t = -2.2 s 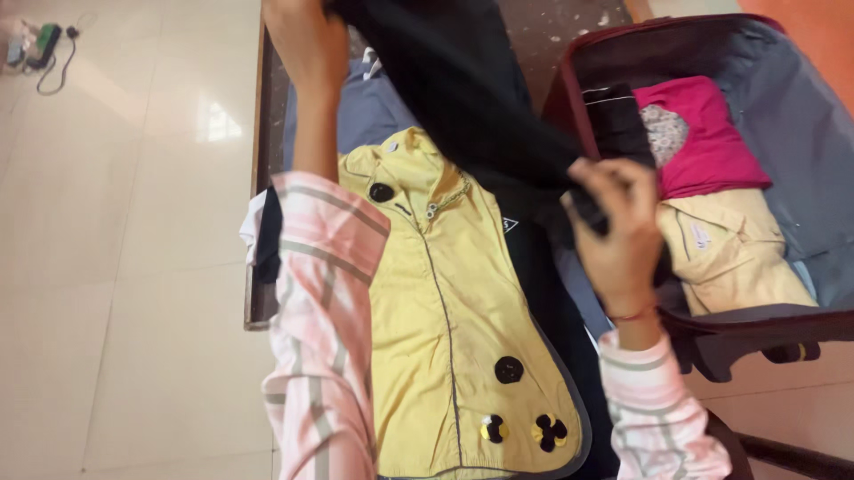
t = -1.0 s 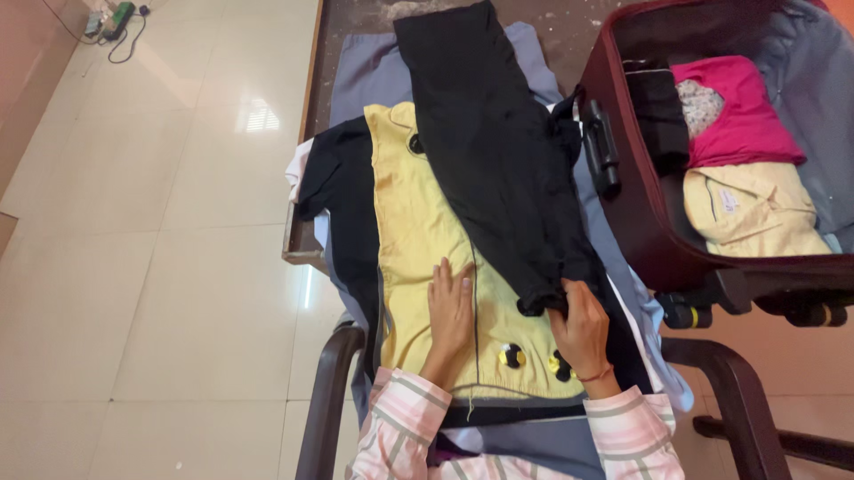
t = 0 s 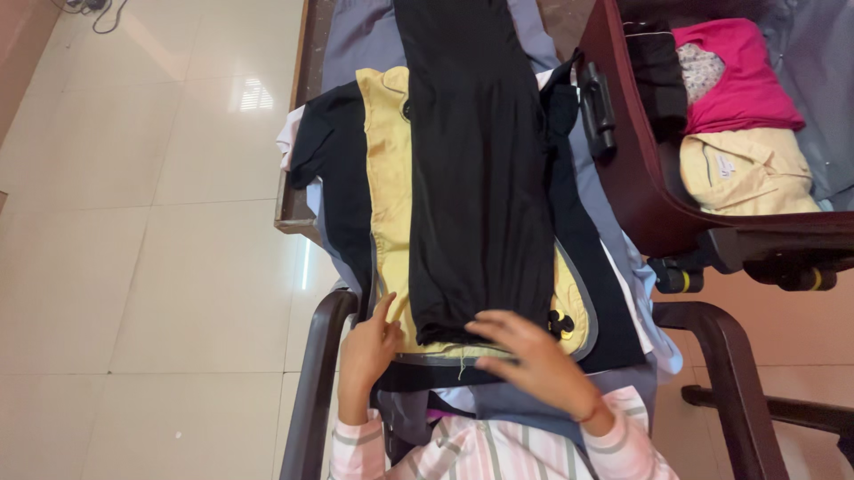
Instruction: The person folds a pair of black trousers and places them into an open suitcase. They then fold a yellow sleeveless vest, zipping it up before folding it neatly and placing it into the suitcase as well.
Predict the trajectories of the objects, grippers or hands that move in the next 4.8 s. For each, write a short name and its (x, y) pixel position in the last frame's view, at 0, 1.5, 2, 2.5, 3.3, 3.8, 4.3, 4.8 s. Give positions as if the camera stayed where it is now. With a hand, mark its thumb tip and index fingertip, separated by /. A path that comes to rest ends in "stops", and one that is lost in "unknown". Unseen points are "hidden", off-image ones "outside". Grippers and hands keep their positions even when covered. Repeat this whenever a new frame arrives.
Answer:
left hand: (398, 324)/(394, 292) (438, 314)/(437, 283) (444, 303)/(421, 262) (435, 307)/(427, 282) (432, 307)/(427, 284) stops
right hand: (479, 363)/(472, 326) (545, 337)/(544, 288) (541, 326)/(526, 274) (536, 307)/(513, 265) (519, 299)/(520, 278) (520, 300)/(520, 278) (524, 299)/(520, 280) (529, 304)/(519, 276)

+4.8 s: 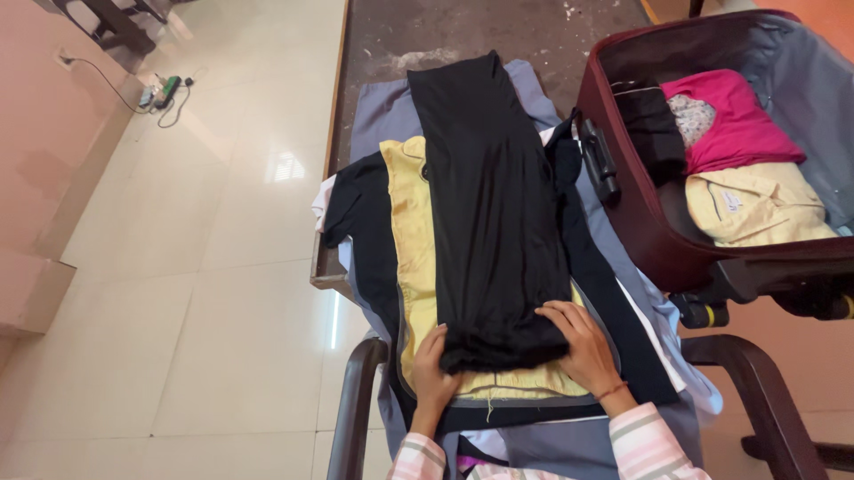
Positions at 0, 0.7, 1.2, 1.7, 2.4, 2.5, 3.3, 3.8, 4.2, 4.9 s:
black trousers: (491, 211) (500, 213) (493, 194) (495, 214) (500, 209) (501, 206) (492, 196) (505, 250) (503, 237) (499, 221)
left hand: (456, 354)/(453, 330) (475, 365)/(466, 342) (455, 255)/(452, 255) (441, 300)/(433, 283) (447, 345)/(427, 313) (448, 341)/(425, 310) (429, 322)/(444, 296) (435, 402)/(449, 380) (446, 359)/(439, 348) (457, 305)/(434, 274)
right hand: (554, 341)/(540, 313) (602, 356)/(602, 345) (569, 271)/(576, 254) (576, 305)/(591, 275) (582, 329)/(586, 296) (577, 318)/(587, 290) (608, 302)/(602, 292) (643, 398)/(645, 388) (644, 356)/(641, 334) (583, 285)/(588, 248)

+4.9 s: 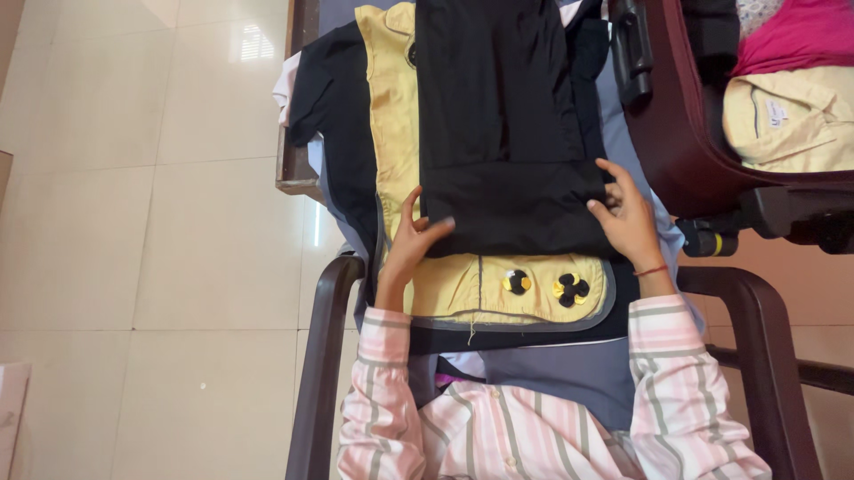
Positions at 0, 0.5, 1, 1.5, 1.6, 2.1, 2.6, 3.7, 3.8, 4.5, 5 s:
black trousers: (500, 127) (494, 128) (494, 136) (497, 134) (496, 132) (499, 128) (512, 206) (506, 164) (505, 166) (513, 165) (516, 228)
left hand: (447, 225)/(422, 188) (488, 235)/(467, 195) (516, 266)/(500, 206) (451, 262)/(460, 222) (437, 263)/(444, 223) (430, 257)/(442, 239) (448, 337)/(446, 326) (440, 241)/(425, 205) (441, 241)/(418, 207) (438, 285)/(438, 257) (433, 342)/(432, 316)
right hand: (589, 205)/(601, 163) (562, 212)/(571, 178) (548, 221)/(559, 193) (552, 255)/(547, 221) (569, 247)/(568, 215) (593, 253)/(586, 238) (629, 326)/(626, 317) (596, 188)/(614, 157) (599, 189)/(611, 165) (594, 268)/(599, 236) (625, 313)/(624, 292)

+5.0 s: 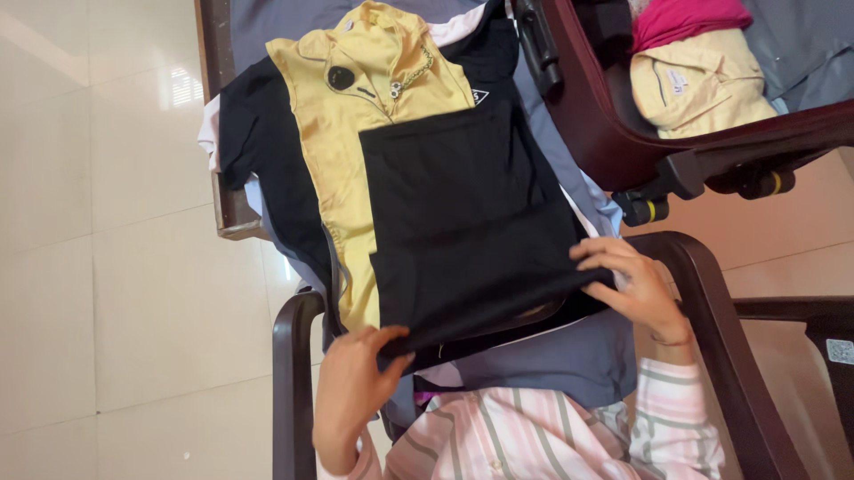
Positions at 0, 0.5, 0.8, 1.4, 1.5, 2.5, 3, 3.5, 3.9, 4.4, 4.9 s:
black trousers: (470, 227) (483, 214) (466, 196) (471, 196) (471, 195) outside outside (680, 2) (646, 59) (654, 54) (643, 62)
left hand: (408, 356)/(403, 330) (379, 209)/(377, 201) (407, 204)/(368, 193) (402, 196)/(403, 200) (404, 194)/(407, 197) (706, 59)/(689, 65) (655, 52)/(644, 57) (692, 138)/(708, 135) (509, 182)/(507, 174) (517, 186)/(518, 178) (514, 186)/(514, 182)
right hand: (587, 289)/(583, 270) (570, 174)/(565, 158) (536, 186)/(549, 151) (503, 182)/(531, 145) (504, 181)/(529, 147) outside outside (606, 25)/outside (652, 94)/(667, 100) (612, 91)/(612, 62) (595, 96)/(587, 52)

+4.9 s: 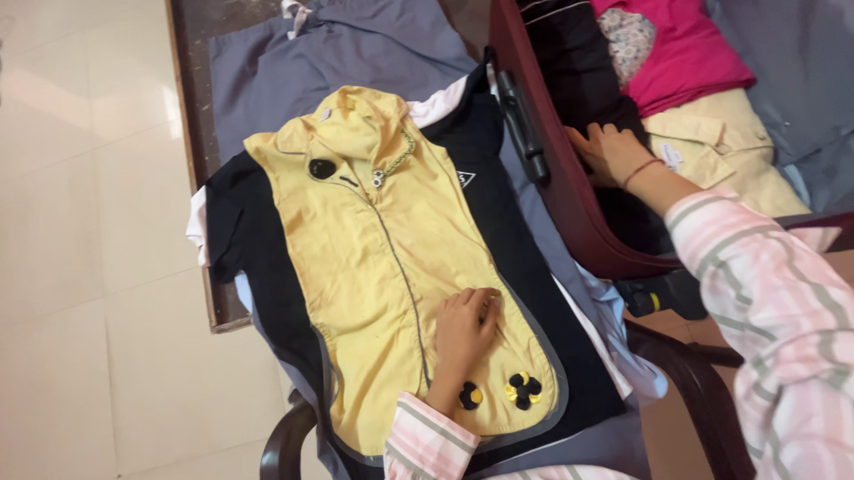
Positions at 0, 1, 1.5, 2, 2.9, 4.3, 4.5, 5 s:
yellow sleeveless vest: (403, 269) (403, 269) (403, 269) (416, 271) (391, 287) (444, 346) (444, 341) (438, 329)
left hand: (496, 302)/(497, 295) (498, 312)/(498, 303) (443, 385)/(443, 348) (380, 339)/(340, 312) (352, 373)/(348, 341) (389, 265)/(371, 248) (379, 272)/(348, 256) (366, 278)/(348, 250)
right hand: (581, 178)/(570, 134) (607, 178)/(597, 126) (639, 185)/(641, 173) (528, 348)/(540, 320) (520, 358)/(534, 335) (423, 258)/(418, 247) (415, 252)/(408, 249) (401, 273)/(401, 268)

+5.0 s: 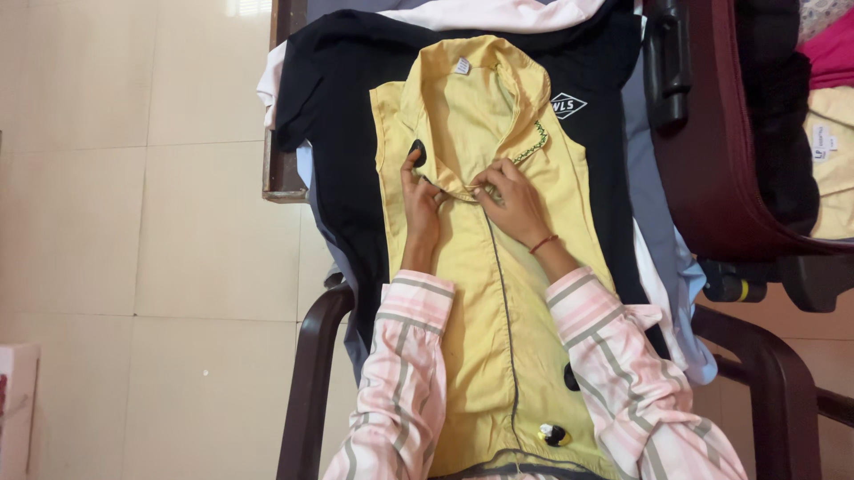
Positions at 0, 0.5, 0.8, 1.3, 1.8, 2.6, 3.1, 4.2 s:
left hand: (431, 187)/(417, 153) (457, 175)/(435, 153) (474, 178)/(467, 163) (482, 177)/(485, 167) (485, 181)/(481, 177) (492, 175)/(485, 170) (492, 177)/(491, 169) (485, 174)/(483, 169)
right hand: (477, 189)/(478, 183) (480, 183)/(486, 177) (484, 180)/(492, 164) (511, 166)/(509, 158) (504, 168)/(509, 164) (501, 175)/(503, 169) stops

